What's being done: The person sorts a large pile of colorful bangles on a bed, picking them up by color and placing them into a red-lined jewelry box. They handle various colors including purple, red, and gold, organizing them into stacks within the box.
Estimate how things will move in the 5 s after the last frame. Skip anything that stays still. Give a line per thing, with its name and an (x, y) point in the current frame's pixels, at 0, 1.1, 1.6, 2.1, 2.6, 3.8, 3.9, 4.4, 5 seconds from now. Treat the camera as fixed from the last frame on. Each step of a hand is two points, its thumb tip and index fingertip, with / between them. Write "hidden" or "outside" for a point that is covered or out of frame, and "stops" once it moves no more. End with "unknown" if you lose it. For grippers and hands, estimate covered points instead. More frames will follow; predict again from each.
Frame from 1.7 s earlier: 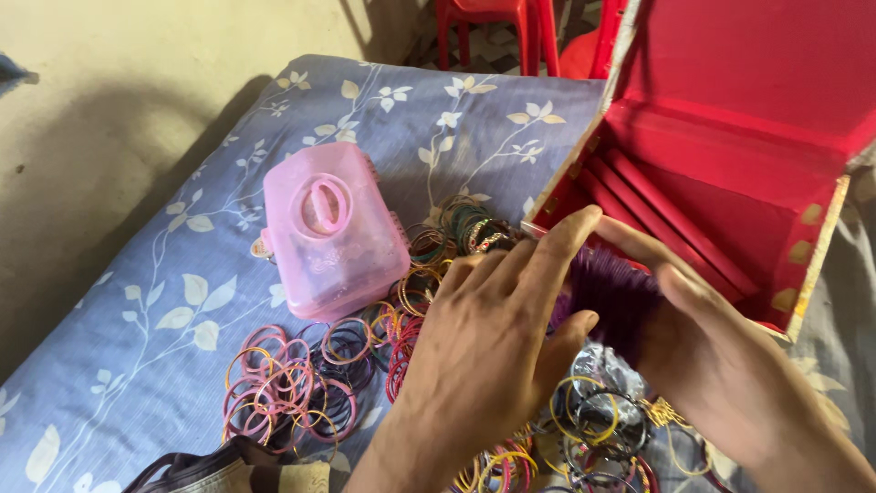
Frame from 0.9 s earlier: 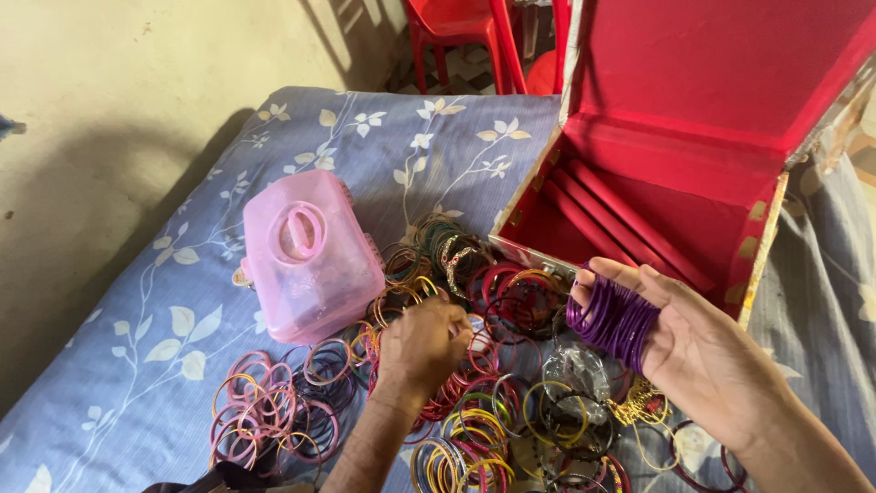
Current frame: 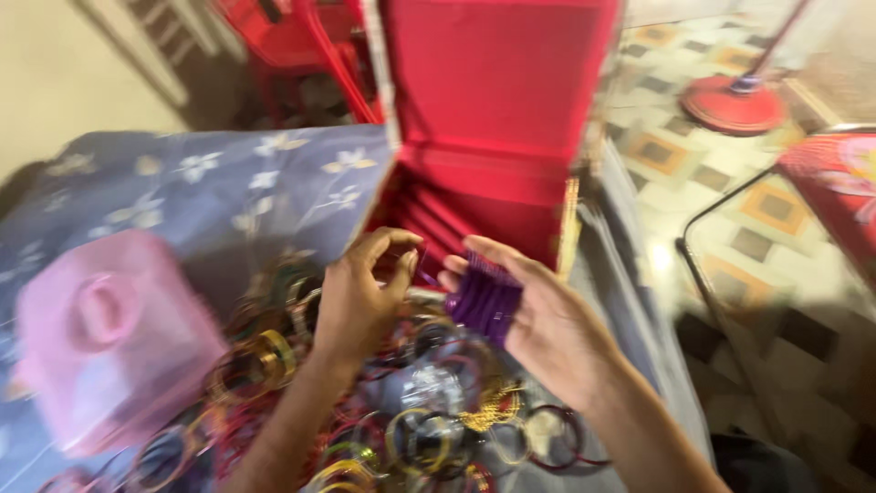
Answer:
stack of purple bangles: (483, 301) (572, 261) (601, 247) (621, 248) (474, 320) (339, 321) (352, 320) (372, 302) (416, 326)
red bangle rod: (445, 222) (445, 222) (508, 216) (515, 214) (149, 280) outside outside outside outside
red bangle rod: (433, 233) (433, 233) (491, 232) (499, 225) (169, 285) (12, 470) stops
red bangle rod: (422, 244) (422, 244) (479, 249) (494, 244) (197, 303) outside stops
left hand: (412, 257)/(416, 251) (428, 240)/(426, 219) (470, 258)/(498, 231) (492, 232)/(499, 226) (202, 277)/(218, 245) (283, 386)/(275, 356) (283, 397)/(271, 366) (308, 419)/(287, 392) (291, 413)/(266, 396)
right hand: (511, 258)/(471, 249) (606, 225)/(577, 220) (640, 211)/(609, 207) (665, 213)/(628, 203) (495, 268)/(466, 264) (297, 286)/(297, 278) (300, 288)/(299, 279) (331, 339)/(325, 301) (418, 288)/(411, 276)

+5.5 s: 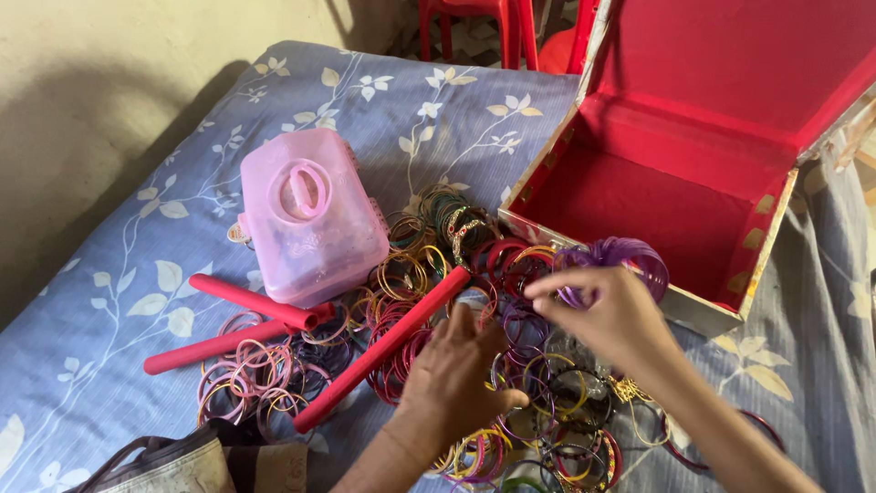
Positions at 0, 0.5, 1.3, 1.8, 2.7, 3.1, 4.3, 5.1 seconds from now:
stack of purple bangles: (612, 268) (567, 289) (565, 282) (571, 286) (561, 263) (566, 275) (597, 293) (576, 286)
left hand: (515, 397)/(498, 343) (429, 349)/(419, 323) (472, 476)/(485, 441) (464, 446)/(463, 417) (497, 262)/(498, 255) (492, 304)/(489, 292) (513, 286)/(505, 279) (477, 303)/(480, 247)
right hand: (540, 310)/(535, 296) (507, 374)/(519, 347) (559, 274)/(548, 271) (581, 243)/(563, 226) (532, 285)/(531, 232) (557, 263)/(551, 235) (569, 272)/(561, 274) (558, 268)/(566, 247)

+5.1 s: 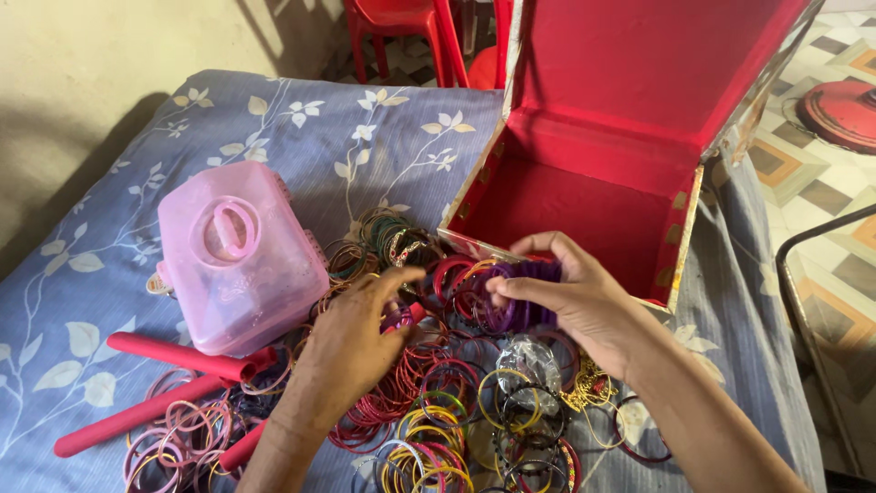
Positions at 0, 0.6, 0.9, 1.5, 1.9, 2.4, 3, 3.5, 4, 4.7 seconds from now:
stack of purple bangles: (523, 296) (480, 297) (472, 293) (509, 268) (495, 254) (475, 264) (589, 192) (579, 228) (589, 255) (593, 262)
red bangle rod: (326, 383) (326, 383) (326, 383) (336, 339) (354, 318) (448, 275) (571, 173) (559, 208) (575, 237) (568, 247)
left hand: (427, 324)/(424, 266) (448, 300)/(485, 205) (428, 322)/(415, 269) (338, 358)/(336, 324) (395, 316)/(398, 281) (429, 296)/(433, 278) (512, 197)/(511, 164) (496, 204)/(502, 180) (504, 225)/(512, 202) (465, 218)/(471, 201)
right hand: (503, 281)/(511, 257) (490, 255)/(467, 242) (483, 276)/(484, 244) (539, 192)/(488, 211) (485, 216)/(465, 211) (494, 145)/(487, 170) (632, 141)/(663, 187) (635, 229)/(622, 224) (630, 276)/(624, 253) (634, 290)/(635, 262)

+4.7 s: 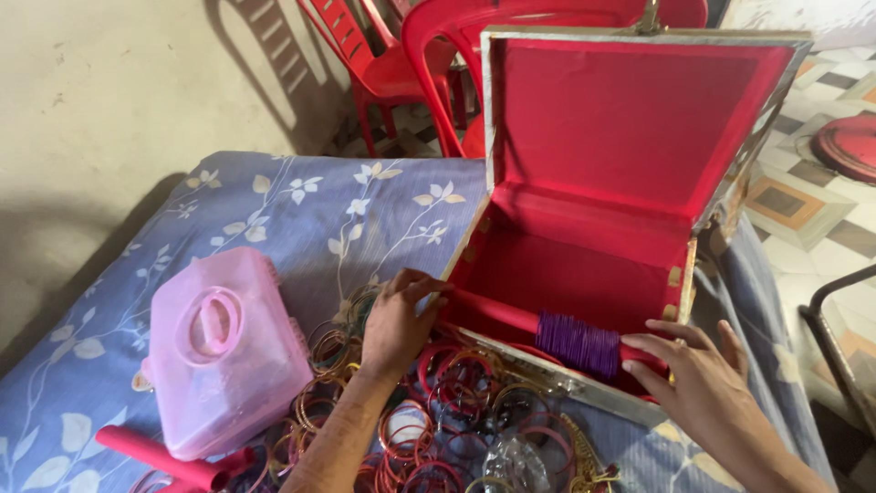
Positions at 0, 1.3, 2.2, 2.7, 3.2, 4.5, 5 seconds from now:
stack of purple bangles: (579, 344) (553, 350) stops
red bangle rod: (550, 330) (531, 332) stops
stack of red bangles: hidden outside (281, 456) (301, 446) (438, 435) (461, 353) (442, 371)
small bunch of red bangles: hidden hidden hidden hidden (321, 463) (317, 455) (298, 455)
left hand: (443, 301)/(449, 283) outside/(310, 491) (317, 448)/(310, 422) (341, 447)/(323, 429) (315, 471)/(295, 445) outside/(356, 475) (323, 456)/(320, 424)
right hand: (630, 369)/(628, 337) outside/(402, 441) (375, 394)/(372, 381) (379, 396)/(384, 368) (468, 448)/(464, 379) (444, 400)/(435, 384) (447, 446)/(430, 423)

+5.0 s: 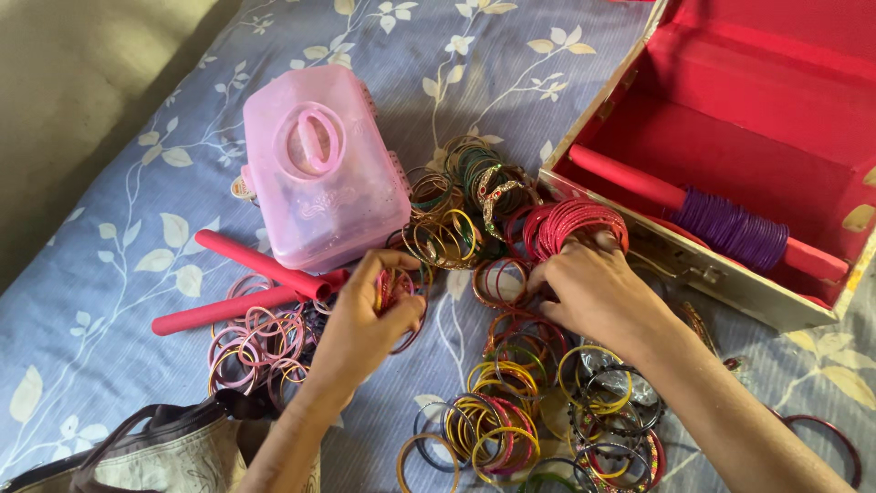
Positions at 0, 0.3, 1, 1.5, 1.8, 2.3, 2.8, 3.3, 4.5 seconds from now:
stack of red bangles: (578, 230) (571, 233) (573, 233) (588, 230) (655, 229) (653, 285) (757, 279) outside (762, 312)
small bunch of red bangles: (394, 293) (412, 265) (401, 239) (414, 272) (430, 264) (508, 228) (530, 260) (546, 272) (505, 250)
left hand: (421, 298)/(416, 268) (457, 279)/(468, 254) (456, 277)/(453, 259) (421, 252)/(420, 225) (439, 238)/(435, 207) (524, 244)/(514, 182) (609, 305)/(573, 296) (597, 300)/(572, 293) (529, 246)/(513, 216)
right hand: (543, 313)/(525, 289) (548, 322)/(534, 296) (536, 311)/(516, 226) (537, 286)/(540, 268) (636, 225)/(637, 223) (684, 234)/(631, 221) (782, 235)/(732, 223) (740, 351)/(740, 324) (740, 310)/(735, 301)

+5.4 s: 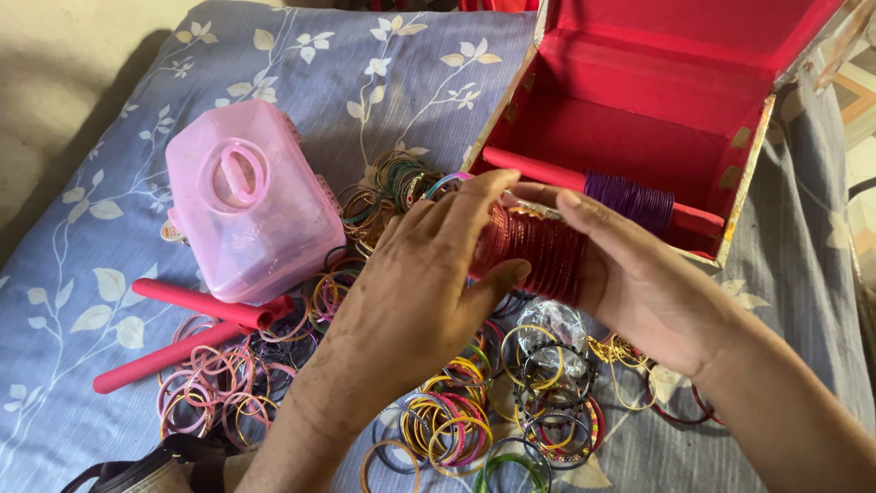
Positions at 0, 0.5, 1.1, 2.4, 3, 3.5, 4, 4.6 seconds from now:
stack of purple bangles: (630, 201) (630, 201) (630, 201) (623, 185) (617, 189) (612, 199) (615, 188) (620, 191)
red bangle rod: (600, 189) (600, 189) (600, 189) (592, 171) (602, 177) (602, 174) (594, 182) (591, 180)
stack of red bangles: (537, 255) (586, 233) (494, 246) (456, 106) (550, 175) stops
left hand: (517, 268)/(503, 166) (586, 191)/(533, 95) (534, 253)/(494, 189) (482, 103)/(454, 53) (529, 121)/(514, 71) (477, 106)/(487, 62) (403, 162)/(411, 150) (363, 239)/(378, 218)
right hand: (568, 195)/(509, 199) (645, 157)/(573, 156) (514, 237)/(492, 200) (584, 187)/(608, 176) (588, 190)/(613, 180) (592, 191)/(612, 177) (583, 197)/(599, 170) (589, 199)/(605, 177)

